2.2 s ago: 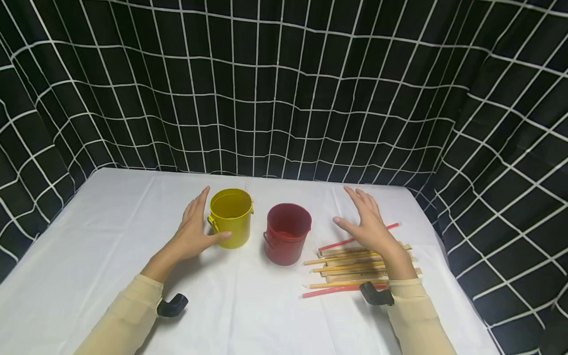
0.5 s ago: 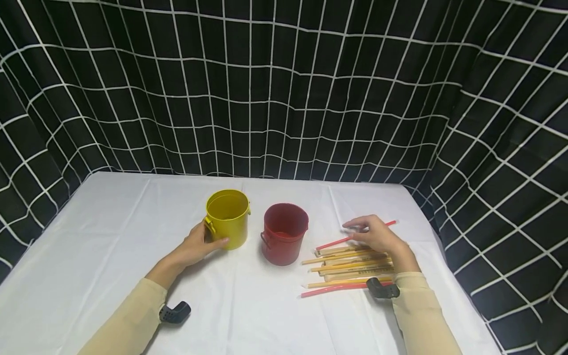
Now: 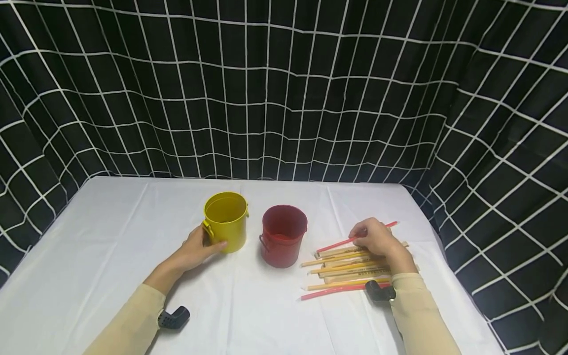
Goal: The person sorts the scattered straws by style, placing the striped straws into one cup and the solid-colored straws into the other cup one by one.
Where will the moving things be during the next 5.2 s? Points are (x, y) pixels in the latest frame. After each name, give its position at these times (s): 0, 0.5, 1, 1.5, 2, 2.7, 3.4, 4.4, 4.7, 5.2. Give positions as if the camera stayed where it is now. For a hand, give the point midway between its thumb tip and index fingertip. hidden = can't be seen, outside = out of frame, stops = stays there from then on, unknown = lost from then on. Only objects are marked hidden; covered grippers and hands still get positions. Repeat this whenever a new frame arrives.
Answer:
red wrapped straw: (357, 238) (361, 233) (364, 196) (375, 183) (369, 169) (324, 176) (282, 196) (260, 198) stops
right hand: (357, 235) (360, 227) (364, 194) (367, 186) (357, 173) (323, 178) (290, 195) (303, 179) (316, 174) (330, 185)

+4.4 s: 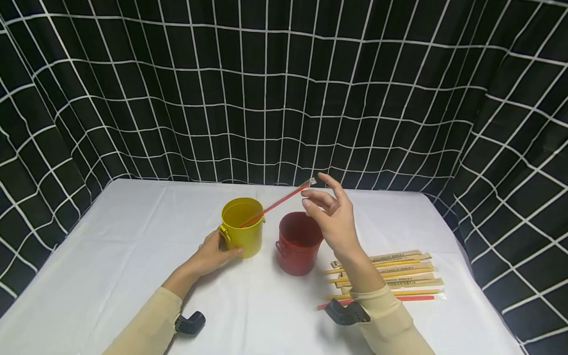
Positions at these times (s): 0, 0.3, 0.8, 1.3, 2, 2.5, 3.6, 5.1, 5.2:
yellow wrapped straw: (375, 265) (375, 265) (375, 265) (375, 265) (375, 265) (375, 265) (368, 266) (376, 236) (375, 235)
right hand: (321, 186) (335, 180) (349, 192) (356, 209) (352, 225) (363, 244) (365, 259) (371, 231) (370, 229)

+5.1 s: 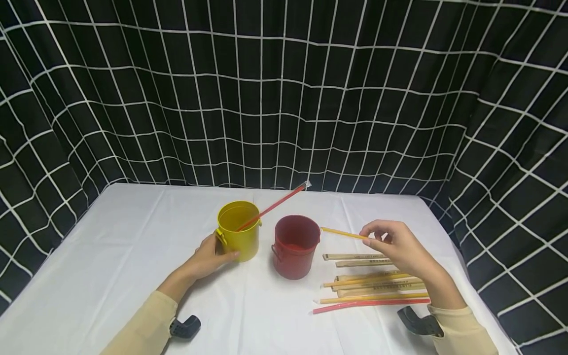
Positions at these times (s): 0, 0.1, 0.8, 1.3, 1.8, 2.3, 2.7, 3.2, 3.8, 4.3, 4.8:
yellow wrapped straw: (369, 239) (369, 237) (378, 218) (368, 226) (369, 219) (336, 197) (301, 194) (286, 192) (280, 196) (276, 201) (273, 202)
right hand: (366, 234) (365, 232) (378, 221) (373, 223) (374, 215) (341, 197) (314, 192) (301, 187) (293, 192) (289, 201) (293, 202)

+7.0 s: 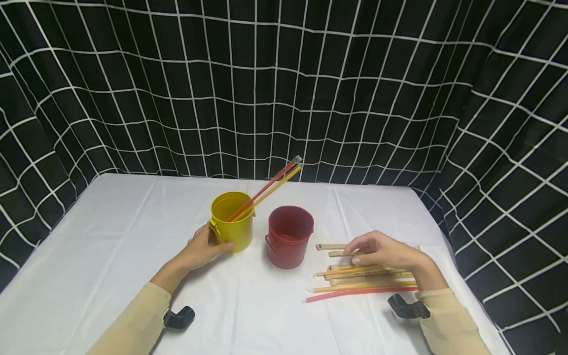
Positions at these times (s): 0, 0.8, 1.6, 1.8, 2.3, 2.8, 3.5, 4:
yellow wrapped straw: (367, 269) (364, 270) (364, 248) (362, 240) (365, 234) (375, 220) (364, 222) (362, 226)
right hand: (355, 252) (359, 263) (361, 244) (358, 234) (362, 227) (375, 214) stops

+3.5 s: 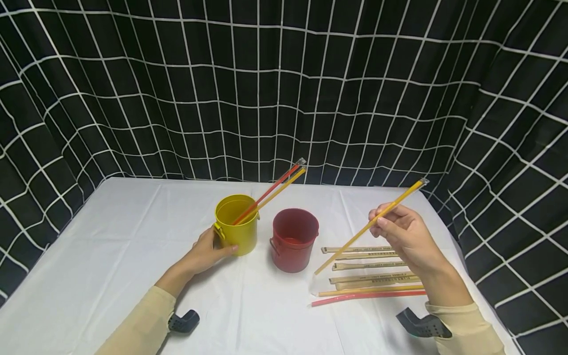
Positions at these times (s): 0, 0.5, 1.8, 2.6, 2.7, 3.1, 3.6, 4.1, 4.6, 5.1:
yellow wrapped straw: (370, 225) (368, 229) (342, 191) (303, 199) (296, 203) (289, 205) (279, 202) (271, 200) stops
right hand: (378, 216) (378, 216) (355, 185) (319, 195) (315, 198) (312, 199) (306, 197) (311, 192) (332, 185) (353, 226)

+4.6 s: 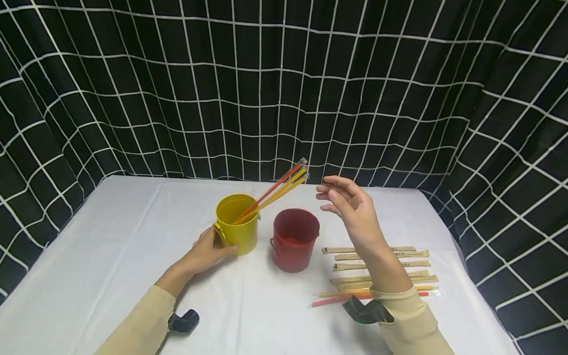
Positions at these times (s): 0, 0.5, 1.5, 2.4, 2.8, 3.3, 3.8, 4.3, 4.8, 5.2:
yellow wrapped straw: (370, 291) (370, 291) (370, 291) (367, 293) (369, 293) (370, 296) (371, 297) (374, 290) (385, 257) (398, 235)
right hand: (334, 186) (354, 227) (367, 276) (366, 283) (364, 285) (366, 286) (365, 286) (368, 279) (379, 246) (398, 227)

